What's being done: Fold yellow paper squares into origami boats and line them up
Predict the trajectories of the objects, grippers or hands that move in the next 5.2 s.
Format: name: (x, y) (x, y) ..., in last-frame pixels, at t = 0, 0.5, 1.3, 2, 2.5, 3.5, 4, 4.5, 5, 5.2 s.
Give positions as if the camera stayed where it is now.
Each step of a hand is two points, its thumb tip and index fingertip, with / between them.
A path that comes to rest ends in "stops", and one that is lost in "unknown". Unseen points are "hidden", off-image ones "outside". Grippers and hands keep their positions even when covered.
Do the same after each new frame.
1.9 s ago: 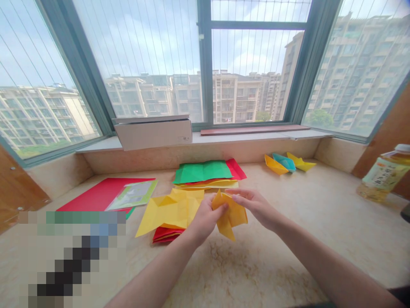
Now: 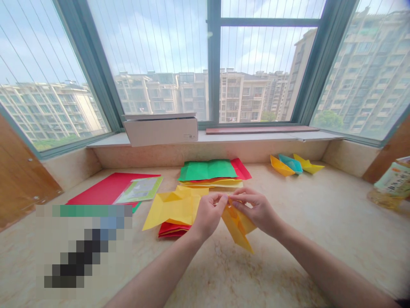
partly folded yellow origami paper: (237, 222) (237, 217) (233, 220) (236, 221) (234, 222) (240, 222) (227, 208) (235, 208) (227, 201) (228, 203)
left hand: (230, 196)/(234, 201) (230, 194)/(234, 208) (231, 198)/(232, 203) (232, 199)/(230, 210) (234, 201)/(234, 209) (244, 218)/(240, 211) (229, 194)/(224, 194) (231, 195)/(230, 203) (224, 193)/(222, 200) (225, 193)/(224, 196)
right hand: (234, 203)/(228, 199) (236, 197)/(231, 192) (234, 201)/(228, 198) (233, 201)/(231, 195) (234, 201)/(231, 202) (238, 193)/(237, 198) (232, 204)/(227, 191) (237, 197)/(233, 195) (235, 206)/(228, 192) (237, 209)/(228, 191)

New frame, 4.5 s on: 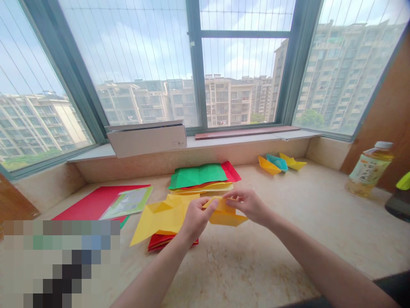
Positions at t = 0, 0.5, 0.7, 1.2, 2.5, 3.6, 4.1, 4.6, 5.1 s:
partly folded yellow origami paper: (225, 212) (217, 206) (218, 208) (220, 208) (229, 214) (231, 211) (229, 206) (229, 206) (223, 202)
left hand: (219, 200)/(220, 208) (213, 198)/(212, 205) (214, 198)/(214, 201) (214, 198)/(214, 208) (224, 205)/(225, 208) (225, 204)/(228, 201) (221, 202)/(222, 196) (219, 200)/(220, 196) (212, 195)/(211, 189)
right hand: (225, 201)/(222, 199) (225, 210)/(218, 197) (227, 213)/(218, 196) (228, 209)/(218, 194) (227, 201)/(232, 199) (230, 202)/(229, 200) (235, 193)/(228, 191) (233, 194)/(227, 192) (239, 188)/(228, 183)

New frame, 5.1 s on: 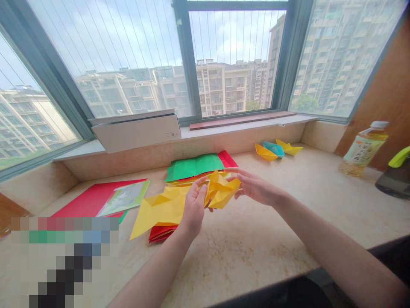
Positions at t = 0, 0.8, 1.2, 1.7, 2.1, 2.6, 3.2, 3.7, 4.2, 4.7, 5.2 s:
partly folded yellow origami paper: (220, 191) (221, 194) (221, 191) (220, 192) (223, 195) (225, 195) (226, 197) (224, 197) (222, 200) (217, 198) (221, 201)
left hand: (209, 185)/(208, 179) (225, 193)/(224, 193) (229, 202)/(223, 195) (230, 202)/(222, 193) (234, 208)/(226, 195) (237, 211)/(229, 196) (236, 212)/(230, 194) (233, 210)/(227, 195) (231, 210)/(229, 199) (224, 201)/(224, 194) (224, 201)/(224, 202)
right hand: (236, 176)/(225, 172) (223, 192)/(221, 177) (227, 191)/(226, 175) (223, 194)/(223, 186) (222, 198)/(220, 186) (222, 196)/(219, 185) (228, 188)/(224, 190) (232, 183)/(230, 185) (226, 190)/(226, 194) (225, 193)/(222, 194) (225, 192)/(222, 196)

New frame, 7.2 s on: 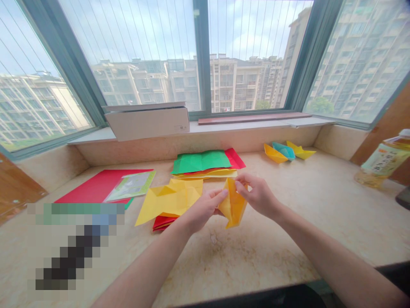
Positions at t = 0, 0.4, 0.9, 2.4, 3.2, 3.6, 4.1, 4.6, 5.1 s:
partly folded yellow origami paper: (233, 202) (235, 204) (226, 187) (238, 194) (236, 190) (234, 193) (238, 193) (233, 197) (232, 196)
left hand: (230, 191)/(238, 197) (235, 201)/(241, 199) (222, 185)/(219, 175) (227, 200)/(236, 192) (228, 189)/(230, 199) (224, 186)/(230, 195) (225, 187)/(235, 194) (228, 198)/(233, 192) (226, 196)/(231, 195)
right hand: (237, 184)/(234, 187) (236, 182)/(234, 185) (238, 179)/(229, 169) (237, 178)/(233, 172) (233, 186)/(231, 178) (231, 193)/(227, 184) (232, 192)/(229, 188) (232, 193)/(226, 184) (232, 191)/(227, 180)

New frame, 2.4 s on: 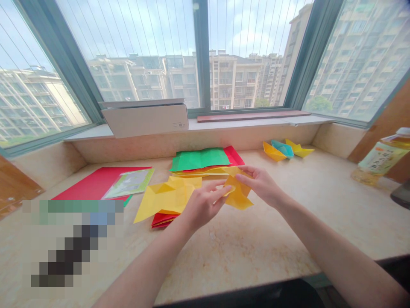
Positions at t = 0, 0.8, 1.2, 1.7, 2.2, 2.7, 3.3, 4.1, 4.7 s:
left hand: (226, 197)/(235, 189) (226, 186)/(229, 196) (223, 183)/(229, 193) (224, 184)/(234, 191) (227, 195)/(232, 189) (225, 193)/(229, 193) (220, 182)/(233, 186) (224, 188)/(234, 187) (230, 199)/(233, 190)
right hand: (236, 176)/(232, 169) (232, 183)/(230, 176) (230, 190)/(226, 181) (231, 190)/(228, 185) (231, 190)/(225, 181) (230, 188)/(226, 177) (232, 187)/(227, 175) (232, 187)/(228, 175) (234, 188)/(228, 172)

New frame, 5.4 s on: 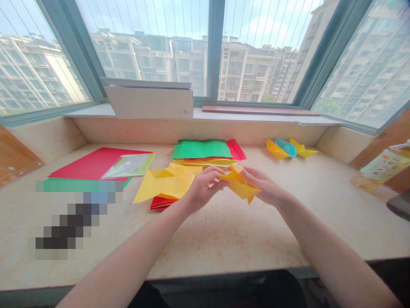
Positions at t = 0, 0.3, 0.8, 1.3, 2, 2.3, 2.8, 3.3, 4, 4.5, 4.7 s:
partly folded yellow origami paper: (240, 184) (241, 184) (238, 198) (226, 176) (229, 185) (228, 188) (227, 185) (230, 198) (227, 193) (224, 183) (224, 191)
left hand: (228, 183)/(228, 185) (227, 185)/(232, 187) (234, 186)/(229, 176) (219, 170)/(220, 170) (227, 183)/(226, 174) (227, 178)/(225, 181) (230, 178)/(227, 177) (232, 180)/(234, 184) (223, 173)/(222, 186) (212, 169)/(211, 165) (219, 177)/(219, 168)
right hand: (241, 171)/(230, 177) (237, 175)/(227, 171) (229, 187)/(222, 172) (233, 176)/(230, 159) (237, 180)/(229, 175) (232, 177)/(229, 172) (234, 173)/(223, 171) (228, 182)/(219, 177) (227, 182)/(222, 171) (232, 176)/(226, 179) (231, 178)/(225, 170)

